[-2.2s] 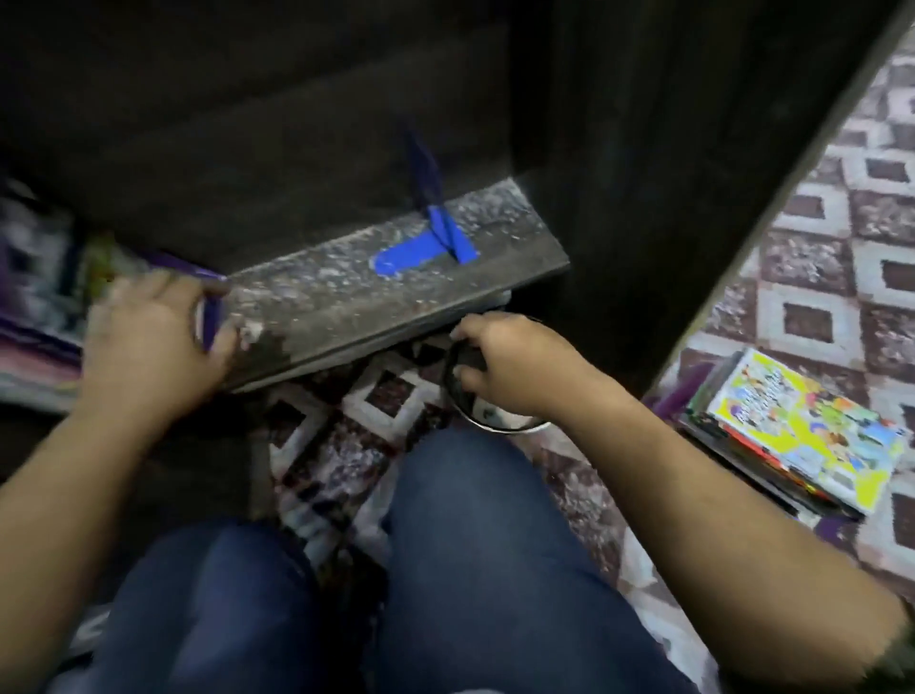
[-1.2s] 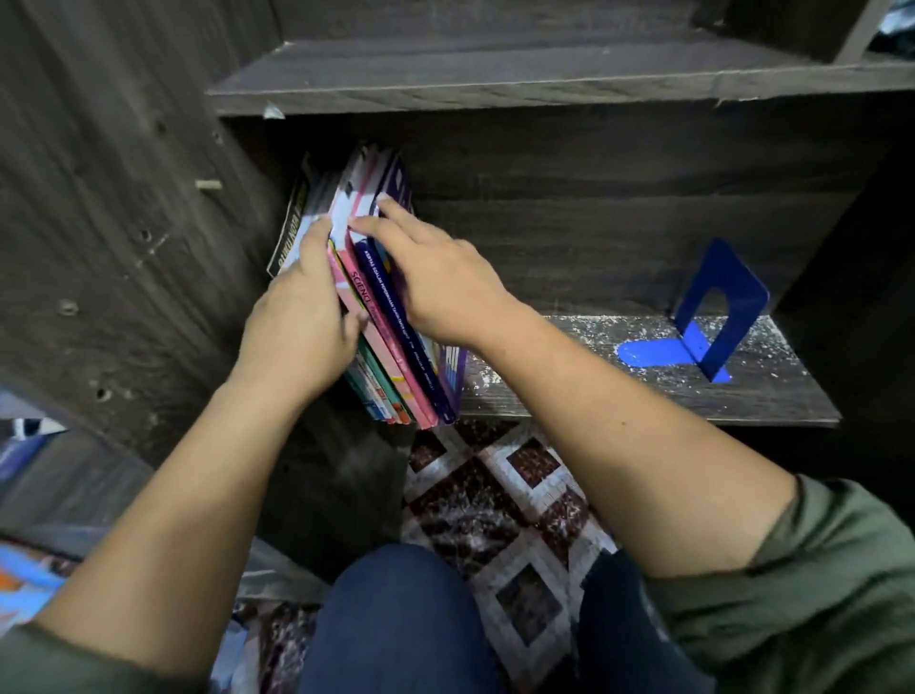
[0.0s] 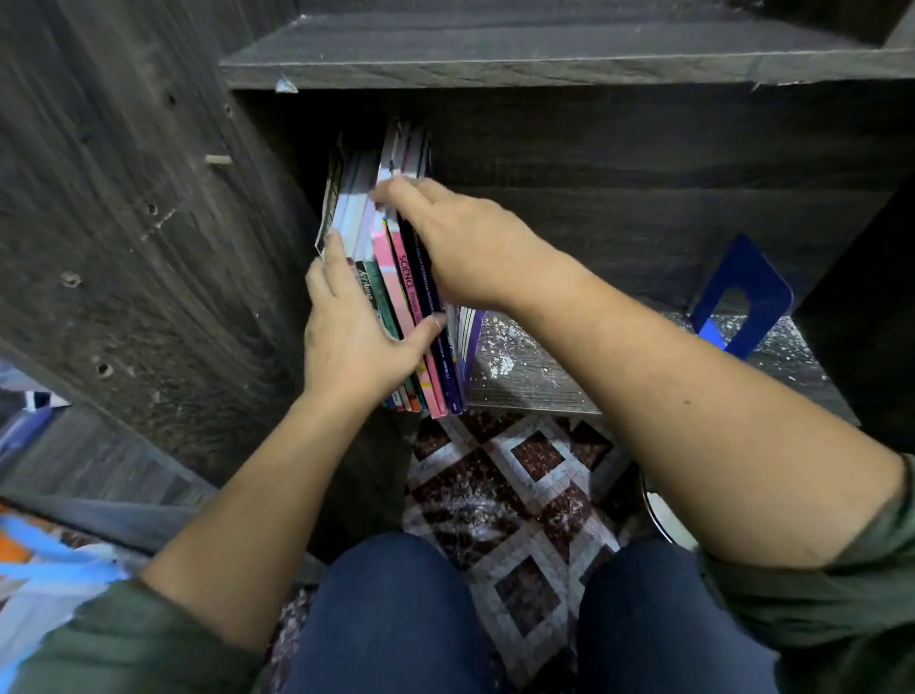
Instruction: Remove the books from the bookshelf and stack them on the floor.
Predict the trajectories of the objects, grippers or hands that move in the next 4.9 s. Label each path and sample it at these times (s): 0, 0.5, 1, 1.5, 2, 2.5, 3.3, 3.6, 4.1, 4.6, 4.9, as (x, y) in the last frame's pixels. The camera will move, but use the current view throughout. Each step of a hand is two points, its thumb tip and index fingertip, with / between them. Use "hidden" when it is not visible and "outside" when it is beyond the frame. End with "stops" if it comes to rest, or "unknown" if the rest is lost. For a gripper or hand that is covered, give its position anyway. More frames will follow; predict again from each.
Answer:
bunch of books with white top cover: (345, 200) (447, 239) (480, 310) (492, 323) (496, 324) (501, 322) (547, 327) stops
bunch of green books: (375, 279) (482, 267) (605, 318) (617, 357) (616, 333) (610, 325) (541, 405) (446, 328) stops
bunch of pink and purple books: (410, 279) (512, 268) (637, 316) (644, 359) (655, 338) stops
left hand: (443, 315)/(329, 228) (508, 336)/(434, 272) (558, 390)/(526, 318) (558, 414)/(561, 347) (494, 420)/(506, 347) (452, 410)/(444, 324) (494, 393)/(495, 338) (507, 393)/(513, 336) (515, 388)/(512, 335) (513, 387)/(514, 339) (512, 397)/(511, 339)
right hand: (419, 249)/(376, 185) (548, 236)/(516, 209) (691, 375)/(663, 335) (683, 421)/(674, 388) (590, 399)/(566, 345) (573, 402)/(566, 349) (591, 404)/(609, 341) (588, 393)/(608, 333) (591, 382)/(606, 332) (592, 407)/(587, 334) (594, 400)/(584, 337)

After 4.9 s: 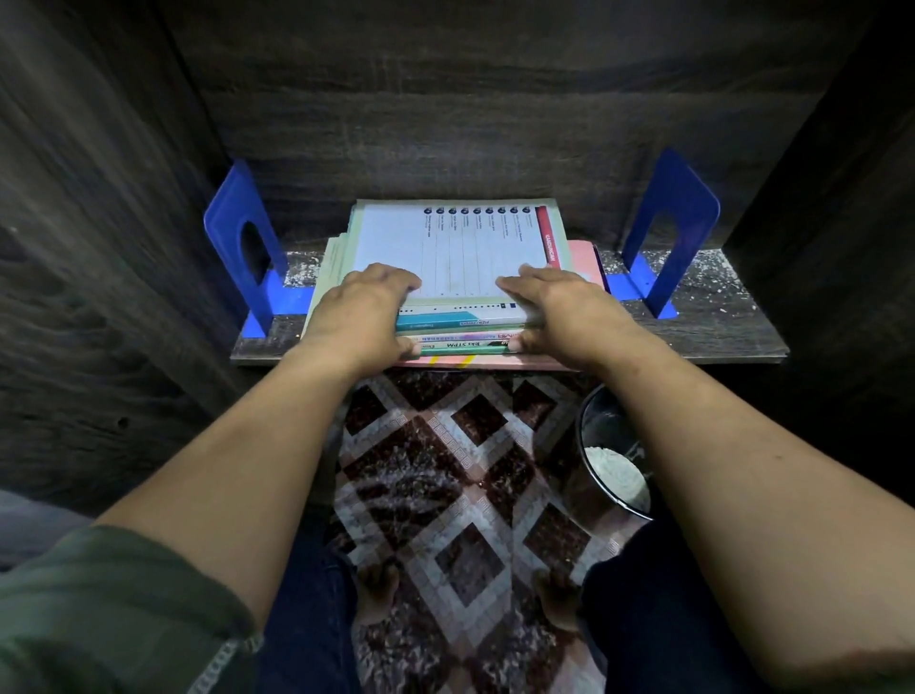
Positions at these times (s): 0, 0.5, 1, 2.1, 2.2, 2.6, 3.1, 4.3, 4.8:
bunch of books with white top cover: (455, 258) (455, 252) (458, 254) (751, 407) (822, 479) outside outside outside outside
bunch of green books: (332, 265) (332, 265) (332, 265) (332, 265) (332, 265) (332, 265) (332, 265) (332, 265) (434, 285)
left hand: (419, 342)/(416, 275) (395, 312)/(419, 263) (421, 318)/(431, 273) (804, 408)/(848, 356) (899, 498)/outside outside outside (690, 425)/(705, 392) (435, 374)/(423, 308)
right hand: (513, 340)/(500, 269) (502, 310)/(487, 258) (508, 324)/(497, 268) (868, 471)/(874, 395) outside outside outside (850, 504)/(845, 475) (541, 346)/(538, 308)

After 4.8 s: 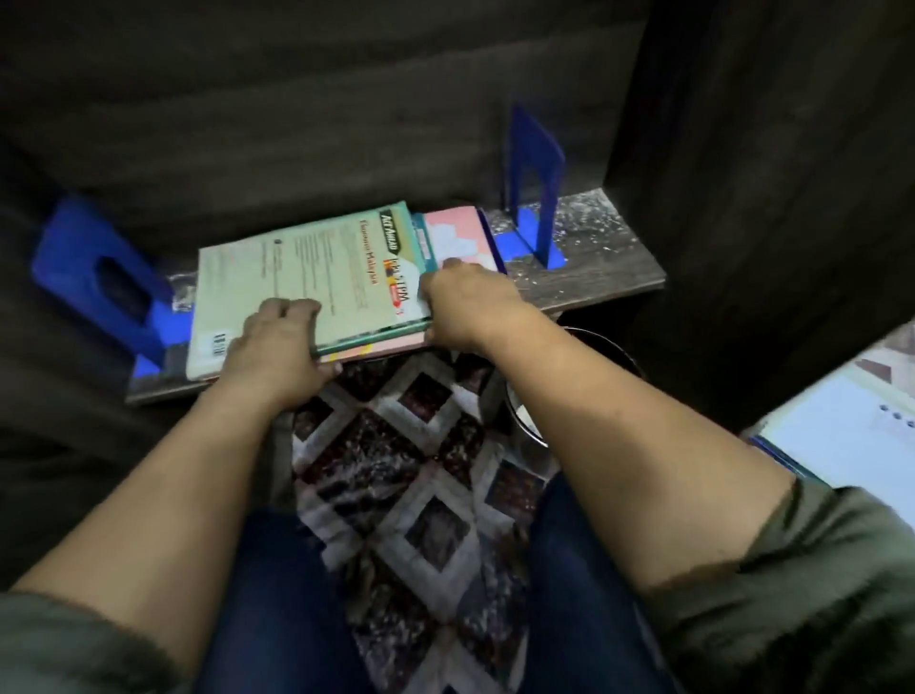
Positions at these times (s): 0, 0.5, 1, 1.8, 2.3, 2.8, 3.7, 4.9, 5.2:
bunch of green books: (315, 283) (314, 287) (338, 281) (378, 279) (376, 282) (377, 272) (473, 296) outside (865, 459)
left hand: (336, 371)/(312, 308) (315, 380)/(282, 296) (272, 376)/(310, 296) (298, 375)/(351, 292) (302, 365)/(330, 299) (329, 340)/(351, 296) (394, 307)/(423, 276) (795, 390)/(786, 392) (773, 385)/(776, 404)
right hand: (429, 322)/(423, 285) (409, 350)/(385, 266) (420, 349)/(410, 261) (468, 334)/(448, 257) (474, 311)/(451, 271) (423, 309)/(407, 283) (509, 316)/(479, 268) outside (851, 516)/(895, 474)

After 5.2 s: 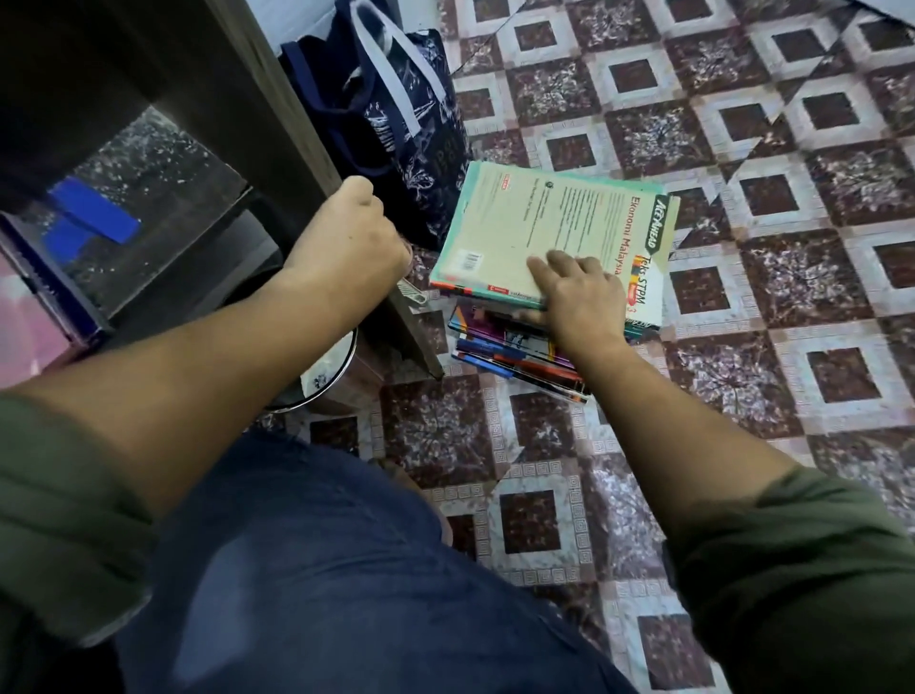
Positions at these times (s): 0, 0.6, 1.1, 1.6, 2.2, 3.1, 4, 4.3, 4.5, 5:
bunch of green books: (558, 240) (548, 221) (548, 221) (548, 221) (548, 221) (548, 221) (548, 221) (548, 221) (548, 221) hidden
bunch of pink and purple books: (36, 308) (36, 308) outside outside outside outside (535, 206) (597, 143) (595, 105) (574, 232)
left hand: (354, 254)/(360, 274) (189, 326)/(188, 297) outside outside outside outside (450, 216)/(457, 162) (548, 115)/(559, 80) (525, 140)/(545, 88) (480, 302)/(520, 252)
right hand: (523, 313)/(538, 256) (377, 333)/(382, 302) outside (19, 392)/outside outside outside (587, 192)/(591, 137) (691, 77)/(680, 49) (649, 103)/(636, 92) (577, 330)/(569, 259)

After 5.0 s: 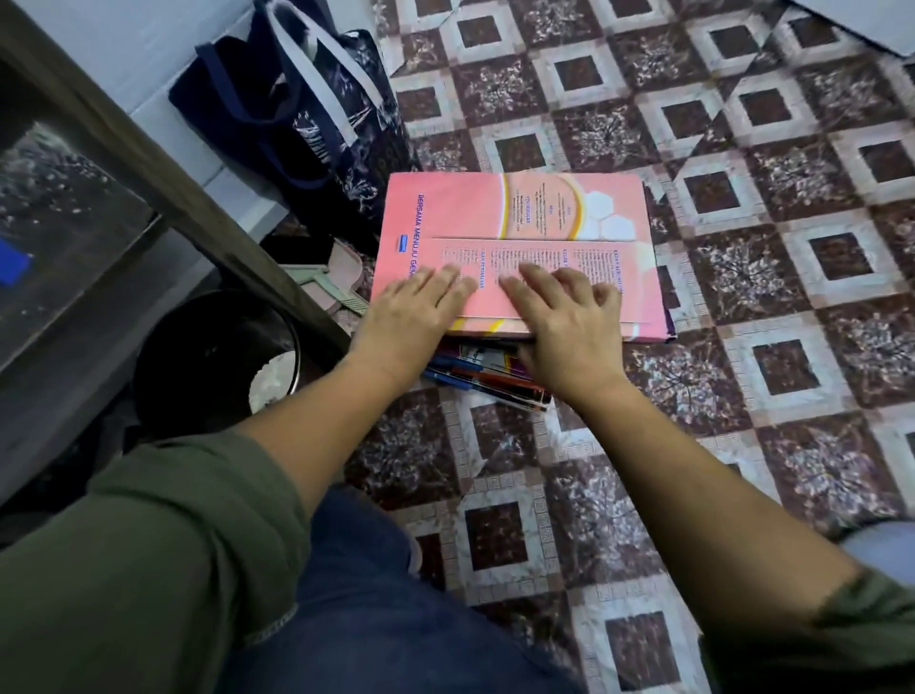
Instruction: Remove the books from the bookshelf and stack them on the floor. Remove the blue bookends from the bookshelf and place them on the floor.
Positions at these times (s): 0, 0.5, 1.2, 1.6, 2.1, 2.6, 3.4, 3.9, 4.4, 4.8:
bunch of pink and purple books: (518, 250) (533, 253) (550, 230) stops
blue metal bookend: (11, 262) (11, 262) (11, 262) outside outside (129, 293) (402, 428) (393, 408) stops
left hand: (425, 327)/(463, 274) (362, 398)/(361, 337) outside outside outside outside (118, 364)/(23, 314) (5, 414)/outside outside outside
right hand: (526, 351)/(513, 279) (451, 362)/(453, 302) outside outside outside (59, 360)/(98, 346) (421, 441)/(433, 437) (264, 443)/(280, 442) outside outside

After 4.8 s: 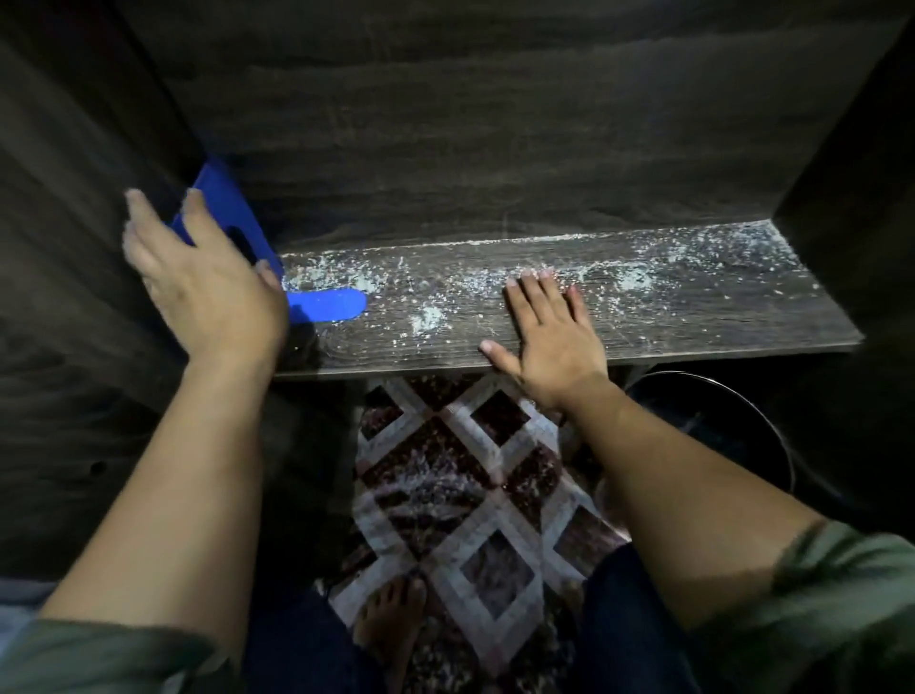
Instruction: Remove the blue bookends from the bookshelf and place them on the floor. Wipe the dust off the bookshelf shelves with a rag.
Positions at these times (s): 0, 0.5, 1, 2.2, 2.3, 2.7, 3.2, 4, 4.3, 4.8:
blue metal bookend: (240, 236) (372, 242) (695, 251) (753, 615) (751, 608) stops
light blue rag: hidden hidden hidden hidden hidden hidden outside outside (765, 219) (713, 273)
left hand: (255, 264)/(186, 197) (319, 209)/(324, 165) (557, 338)/(537, 266) (666, 418)/(666, 328) (667, 418)/(666, 328) (692, 410)/(675, 329) (790, 93)/outside outside (639, 324)/(660, 224) (620, 530)/(642, 491)
right hand: (485, 337)/(514, 277) (498, 301)/(529, 241) (732, 260)/(737, 260) (789, 641)/(783, 639) (788, 639)/(781, 633) (810, 603)/(814, 595) outside outside (820, 265)/(821, 172) (752, 306)/(762, 240)

